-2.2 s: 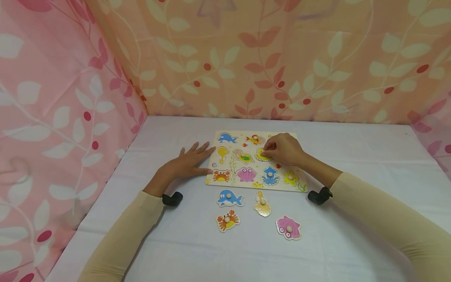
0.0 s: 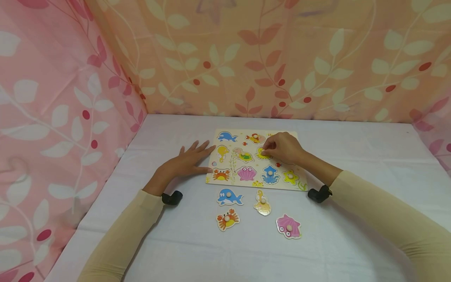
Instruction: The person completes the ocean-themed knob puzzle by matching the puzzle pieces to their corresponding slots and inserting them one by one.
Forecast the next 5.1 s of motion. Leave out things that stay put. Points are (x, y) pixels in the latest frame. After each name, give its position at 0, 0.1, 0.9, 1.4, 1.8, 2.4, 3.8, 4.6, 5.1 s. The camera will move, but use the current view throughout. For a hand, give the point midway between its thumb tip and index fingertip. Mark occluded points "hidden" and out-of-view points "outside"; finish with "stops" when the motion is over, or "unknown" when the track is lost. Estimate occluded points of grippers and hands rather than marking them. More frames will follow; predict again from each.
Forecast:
right hand: (262, 153) (262, 152) (275, 166) (280, 193) (281, 208) (284, 233) (285, 244) (288, 232) (288, 234)

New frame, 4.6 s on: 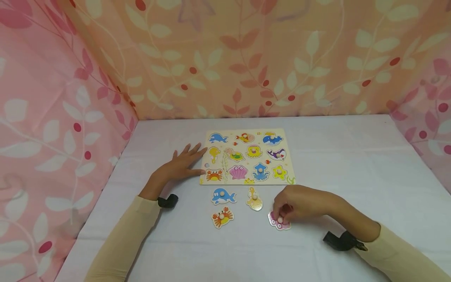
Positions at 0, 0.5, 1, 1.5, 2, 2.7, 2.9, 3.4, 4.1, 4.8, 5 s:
pink shell puzzle piece: (280, 220) (280, 220) (278, 221) (277, 222) (274, 220) (269, 207) (268, 202) (267, 196) (262, 181) (249, 172) (245, 171)
right hand: (278, 224) (278, 226) (275, 225) (275, 227) (271, 223) (268, 210) (267, 204) (266, 197) (261, 183) (246, 174) (243, 172)

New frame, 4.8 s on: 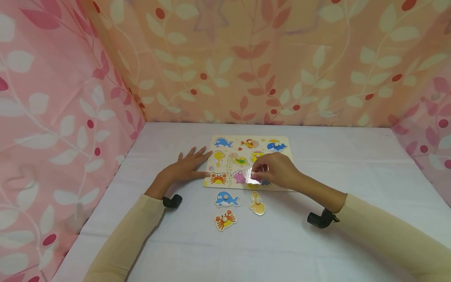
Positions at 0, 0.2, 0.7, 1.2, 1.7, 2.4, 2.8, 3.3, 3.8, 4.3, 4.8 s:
pink shell puzzle piece: (254, 175) (250, 175) (243, 176) stops
right hand: (251, 177) (248, 175) (241, 175) (238, 176) (238, 176) (238, 176) (239, 176) (239, 176) (241, 176) (252, 194) (256, 206)

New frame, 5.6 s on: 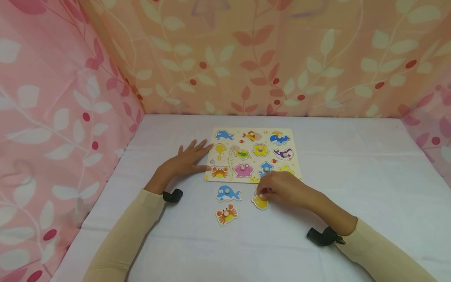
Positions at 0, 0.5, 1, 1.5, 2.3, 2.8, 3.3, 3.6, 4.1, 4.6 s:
yellow seahorse puzzle piece: (260, 199) (260, 197) (260, 196) (259, 193) (262, 194) (263, 196) (263, 196) (263, 196) (262, 193) (259, 187)

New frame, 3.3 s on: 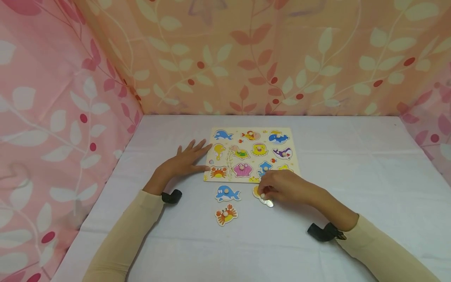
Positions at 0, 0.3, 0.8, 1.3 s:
yellow seahorse puzzle piece: (263, 196) (263, 196) (261, 192) (258, 187)
right hand: (262, 200) (262, 200) (259, 196) (257, 191)

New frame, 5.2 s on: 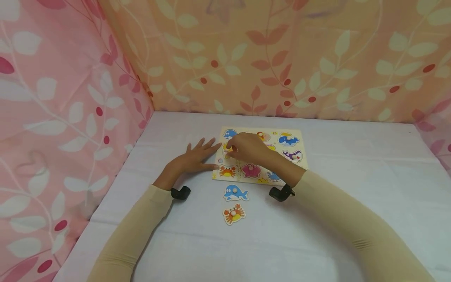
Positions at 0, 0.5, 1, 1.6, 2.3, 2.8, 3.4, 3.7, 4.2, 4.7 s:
blue dolphin puzzle piece: (235, 193) (235, 193) (235, 193) (234, 192) (233, 194) (233, 194) (234, 194) (230, 190) (234, 183) (241, 171)
right hand: (226, 153) (233, 175) (234, 190) (234, 194) (230, 197) (231, 197) (231, 196) (229, 191) (232, 183) (240, 172)

